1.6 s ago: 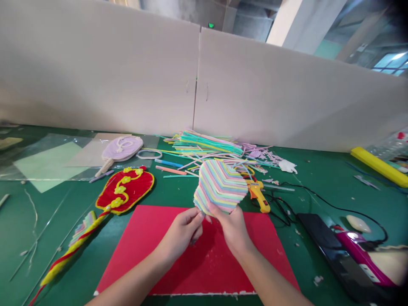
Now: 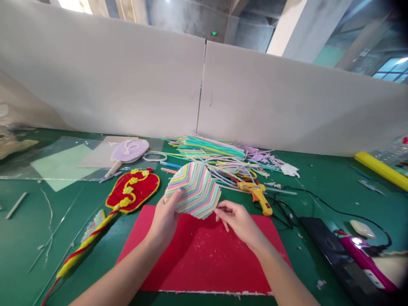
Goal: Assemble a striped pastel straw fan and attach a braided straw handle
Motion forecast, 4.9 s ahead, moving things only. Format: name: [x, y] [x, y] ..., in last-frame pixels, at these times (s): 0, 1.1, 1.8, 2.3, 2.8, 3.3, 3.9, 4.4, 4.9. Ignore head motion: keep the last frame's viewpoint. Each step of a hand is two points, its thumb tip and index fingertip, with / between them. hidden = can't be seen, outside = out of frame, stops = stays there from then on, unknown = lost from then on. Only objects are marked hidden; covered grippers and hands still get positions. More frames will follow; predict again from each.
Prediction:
striped pastel fan: [194, 190] [209, 207] [207, 209] [207, 208] [203, 202] [202, 216] stops
left hand: [183, 189]/[185, 183] [203, 206]/[200, 202] [200, 204]/[201, 200] [201, 206]/[197, 203] [196, 196]/[196, 193] [169, 208]/[167, 190] [180, 230]/[170, 206] [192, 214]/[184, 195] [177, 209]/[174, 192]
right hand: [216, 208]/[215, 212] [214, 213]/[211, 203] [209, 215]/[204, 202] [207, 212]/[206, 205] [213, 200]/[212, 198] [248, 230]/[248, 211] [244, 221]/[242, 203] [226, 232]/[226, 210] [262, 199]/[264, 198]

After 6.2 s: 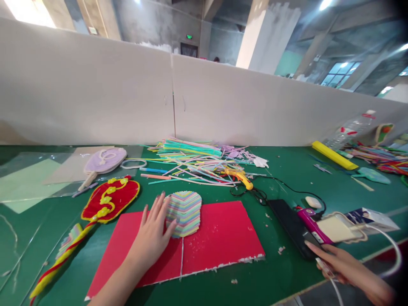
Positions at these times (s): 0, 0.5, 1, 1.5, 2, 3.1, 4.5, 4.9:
striped pastel fan: [184, 213] [186, 215] [185, 205] [181, 208] [183, 204] [181, 212] stops
left hand: [173, 219]/[170, 198] [176, 212]/[169, 202] [172, 199]/[172, 194] [171, 198]/[171, 196] [172, 200]/[174, 194] [183, 207]/[180, 205] [173, 203]/[172, 200] [171, 200]/[172, 196]
right hand: [305, 241]/[319, 255] [304, 243]/[316, 257] [287, 216]/[286, 223] [192, 193]/[190, 189] [197, 188]/[192, 186] [190, 195]/[188, 195] [193, 195]/[188, 192] [196, 192]/[195, 199]

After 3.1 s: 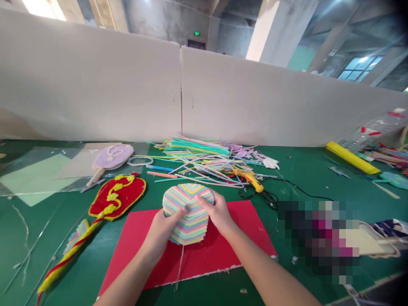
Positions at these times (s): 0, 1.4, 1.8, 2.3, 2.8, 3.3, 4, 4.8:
striped pastel fan: [188, 212] [186, 212] [187, 213] [197, 201] [198, 186] [242, 189] [194, 195] [205, 188]
left hand: [190, 207]/[187, 205] [180, 203]/[179, 200] [178, 200]/[179, 196] [196, 213]/[196, 211] [178, 200]/[190, 197] [174, 197]/[194, 199] [182, 202]/[182, 192] [176, 175]/[179, 177]
right hand: [198, 196]/[196, 195] [201, 196]/[195, 192] [204, 192]/[203, 200] [217, 183]/[217, 193] [212, 187]/[207, 183] [222, 189]/[220, 185] [216, 184]/[214, 189] [224, 181]/[218, 177]

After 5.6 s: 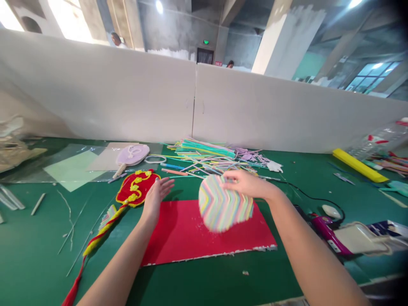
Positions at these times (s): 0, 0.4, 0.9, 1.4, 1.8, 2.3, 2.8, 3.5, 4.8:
striped pastel fan: [224, 203] [219, 174] [204, 195] [201, 202] [201, 202] [201, 202] [201, 202] [201, 197] [201, 195]
left hand: [159, 177]/[170, 178] [159, 178]/[169, 179] [168, 182]/[175, 183] [172, 182]/[177, 183] [175, 182]/[177, 183] [176, 183]/[179, 184] [182, 187]/[179, 192] [185, 189]/[181, 189] [200, 202]/[198, 196]
right hand: [227, 182]/[229, 184] [214, 183]/[215, 185] [210, 183]/[209, 188] [226, 208]/[225, 194] [254, 185]/[252, 181] [258, 184]/[261, 184] [247, 184]/[247, 184] [216, 192]/[213, 194] [218, 190]/[213, 195]

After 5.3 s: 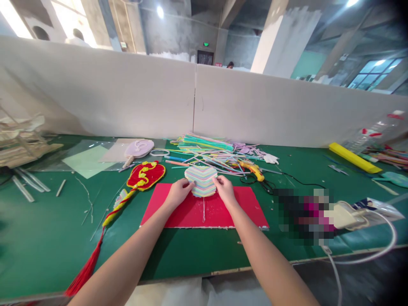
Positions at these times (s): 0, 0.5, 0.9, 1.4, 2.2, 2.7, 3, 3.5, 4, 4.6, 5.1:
braided pastel straw handle: hidden hidden hidden hidden hidden hidden hidden hidden [223, 152] [190, 168] [187, 169]
left hand: [196, 183]/[193, 190] [194, 186]/[190, 193] [194, 187]/[194, 176] [184, 181]/[187, 174] [133, 192]/[131, 195] [134, 185]/[129, 183] [172, 171]/[172, 171] [180, 175]/[183, 177] [179, 174]/[183, 177] [188, 169]/[192, 172] [185, 170]/[185, 168]
right hand: [214, 178]/[215, 182] [213, 181]/[216, 187] [207, 185]/[205, 175] [206, 186]/[203, 175] [223, 175]/[218, 175] [224, 175]/[218, 175] [224, 176]/[218, 175] [223, 164]/[223, 166] [221, 153]/[221, 155] [214, 179]/[213, 175] [225, 172]/[225, 165]

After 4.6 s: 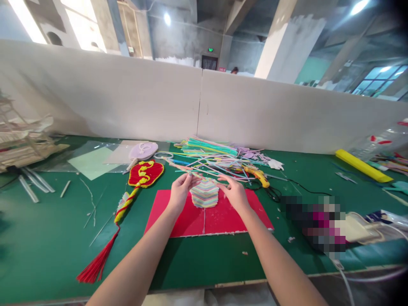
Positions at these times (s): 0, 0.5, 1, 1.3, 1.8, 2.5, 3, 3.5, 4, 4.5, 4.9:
striped pastel fan: [205, 193] [205, 193] [205, 193] [205, 193] [208, 191] [211, 190] [193, 171] [183, 167] [182, 168] [178, 170] [178, 170]
braided pastel straw handle: [194, 173] [191, 174] [217, 176] [230, 179] [228, 181] [232, 181] [238, 177] [244, 178] [244, 181] [246, 186] [243, 188]
left hand: [192, 174]/[196, 177] [189, 174]/[189, 173] [195, 176]/[195, 176] [202, 184]/[201, 181] [202, 184]/[197, 181] [210, 190]/[210, 187] [199, 180]/[196, 175] [193, 176]/[190, 172] [196, 179]/[190, 171] stops
right hand: [219, 184]/[217, 179] [229, 177]/[229, 170] [233, 174]/[230, 175] [228, 177]/[224, 179] [225, 181]/[225, 179] [229, 176]/[228, 178] [235, 175]/[233, 176] [229, 178]/[226, 180] [226, 179]/[224, 180] [222, 182]/[221, 184] [220, 185]/[219, 185]

